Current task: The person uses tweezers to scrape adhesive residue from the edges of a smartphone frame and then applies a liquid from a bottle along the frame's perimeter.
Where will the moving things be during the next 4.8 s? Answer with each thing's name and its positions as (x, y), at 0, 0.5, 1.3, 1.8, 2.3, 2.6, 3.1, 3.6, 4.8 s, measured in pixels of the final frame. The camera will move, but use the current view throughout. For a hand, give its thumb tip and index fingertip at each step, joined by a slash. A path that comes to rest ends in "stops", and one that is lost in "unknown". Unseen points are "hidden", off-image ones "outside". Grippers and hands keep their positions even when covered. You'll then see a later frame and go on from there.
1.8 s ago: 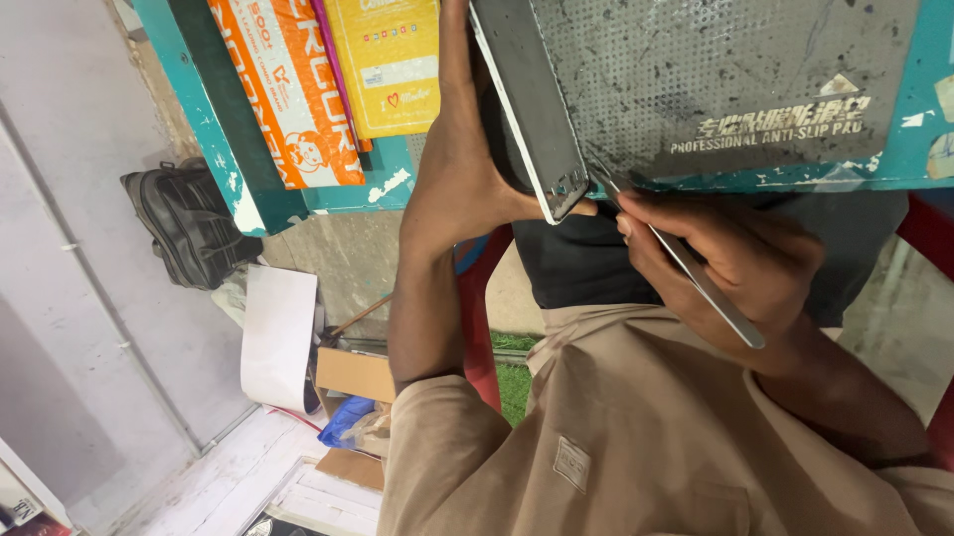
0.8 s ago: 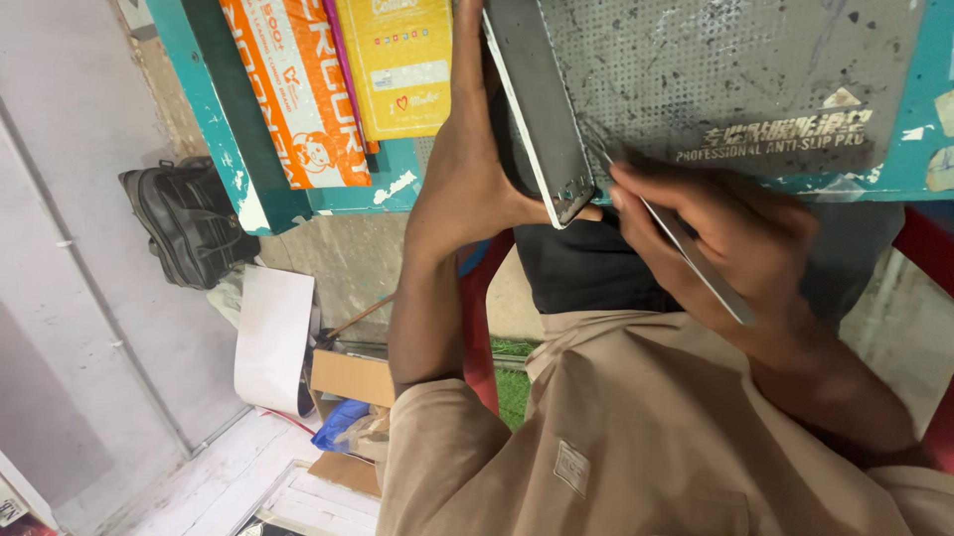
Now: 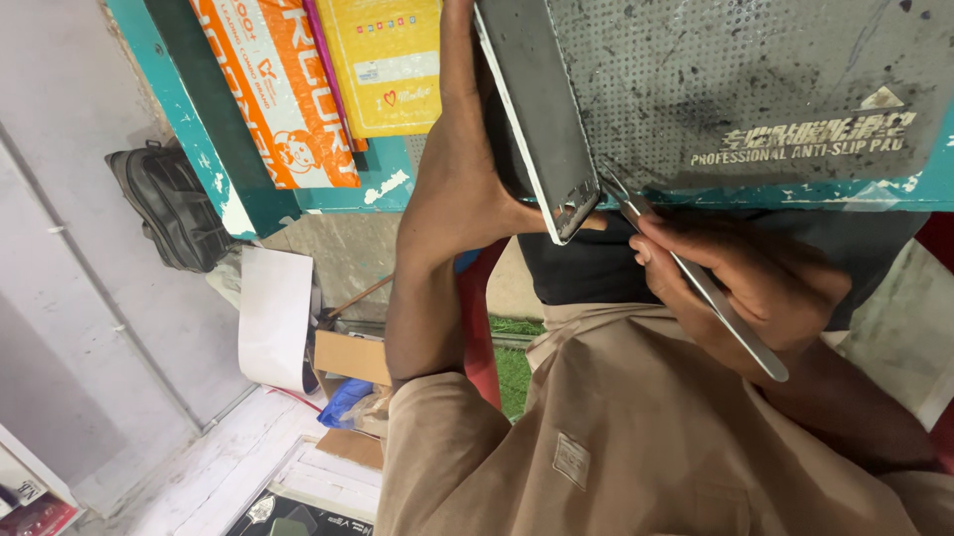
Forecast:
white smartphone frame: (538, 107) (540, 110) (541, 107) (530, 105) (531, 109) (534, 112) (540, 123) (525, 131) (519, 139)
metal tweezers: (696, 277) (694, 273) (686, 296) (650, 296) (643, 276) (656, 291) (690, 355) (584, 284) (438, 307)
left hand: (601, 226)/(448, 14) (594, 227)/(452, 16) (604, 226)/(452, 11) (589, 221)/(438, 13) (594, 219)/(440, 18) (600, 218)/(447, 20) (604, 247)/(450, 22) (599, 251)/(421, 15) (599, 274)/(417, 19)
right hand: (638, 241)/(651, 213) (635, 234)/(652, 209) (634, 247)/(654, 231) (623, 247)/(626, 236) (614, 224)/(620, 215) (612, 214)/(621, 201) (659, 176)/(683, 158) (712, 148)/(643, 103) outside

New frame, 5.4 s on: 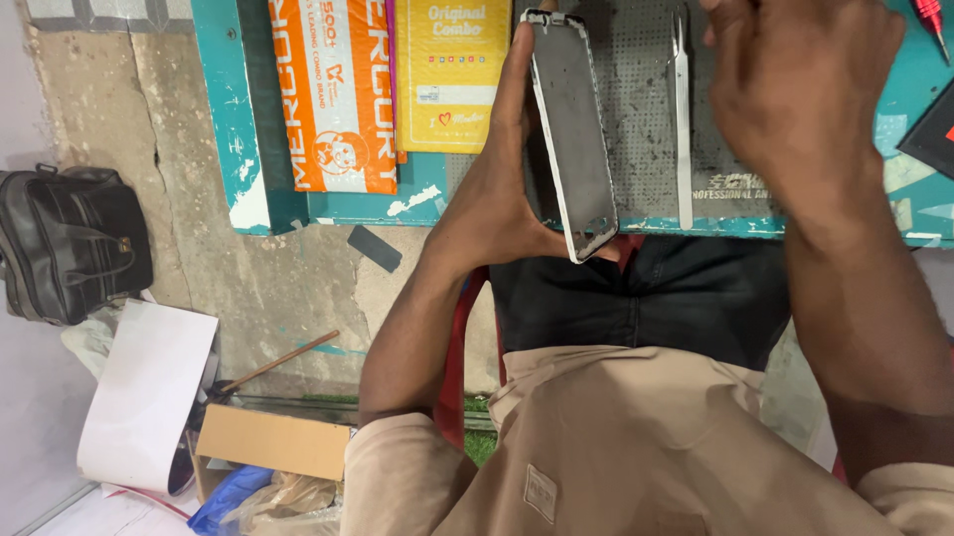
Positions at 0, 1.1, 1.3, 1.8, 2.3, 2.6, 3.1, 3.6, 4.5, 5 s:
right hand: outside/(742, 21) (682, 8)/(684, 19) outside outside (656, 73)/(691, 31) (681, 45)/(696, 41) (691, 15)/(690, 16) outside (684, 27)/(694, 21) (685, 28)/(686, 24)

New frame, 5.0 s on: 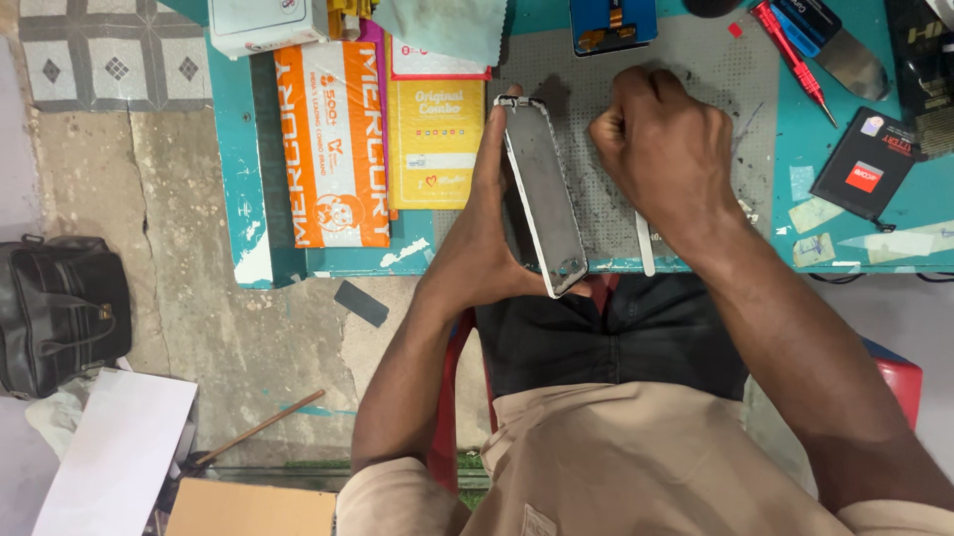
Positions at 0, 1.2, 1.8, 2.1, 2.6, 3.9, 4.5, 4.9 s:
white smartphone frame: (544, 195) (529, 197) (592, 186) (608, 202) (621, 204) (618, 196) (614, 197) (609, 195)
dark bottle with needle tip: (713, 6) outside outside outside outside outside outside outside
left hand: (582, 296)/(489, 115) (585, 307)/(453, 113) (635, 360)/(481, 31) (630, 385)/(519, 38) (639, 381)/(547, 50) (639, 374)/(547, 52) (640, 368)/(546, 49) (640, 365)/(531, 52)
right hand: (627, 104)/(628, 101) outside outside outside outside outside outside outside

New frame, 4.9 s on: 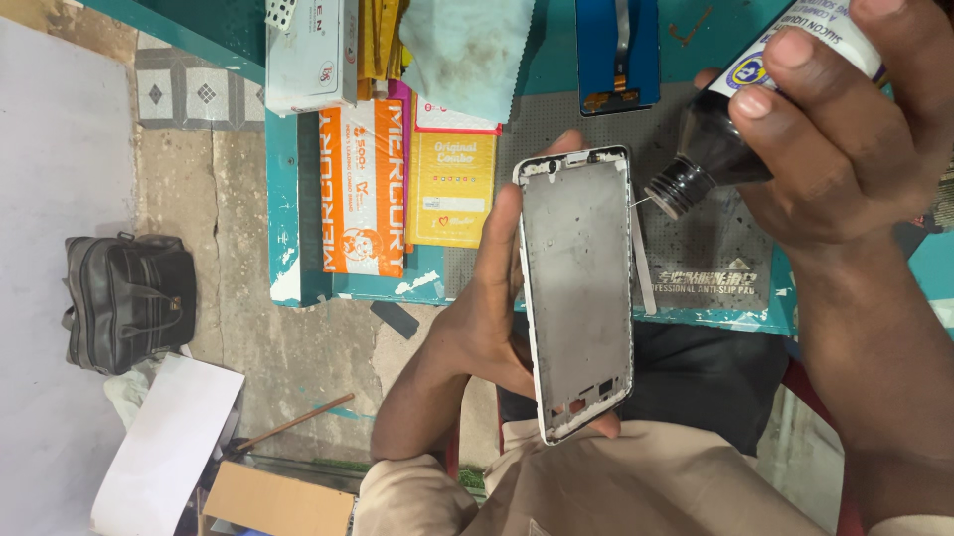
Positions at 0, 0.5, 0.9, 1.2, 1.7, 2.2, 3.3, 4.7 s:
white smartphone frame: (577, 289) (570, 286) (562, 283) (559, 283) (550, 282) (543, 277) (539, 277) (526, 264)
dark bottle with needle tip: (775, 89) (774, 92) (770, 94) (766, 99) (768, 110) (763, 122) (761, 132) (774, 147)
left hand: (604, 431)/(507, 185) (607, 431)/(497, 180) (604, 427)/(482, 178) (602, 427)/(474, 178) (594, 425)/(456, 177) (590, 427)/(458, 163) (594, 421)/(452, 169) (582, 414)/(424, 160)
right hand: (716, 100)/(742, 113) (707, 104)/(738, 119) (710, 116)/(734, 128) (707, 114)/(728, 132) (715, 122)/(728, 156) (720, 148)/(729, 178) (713, 148)/(729, 193) (727, 159)/(734, 204)

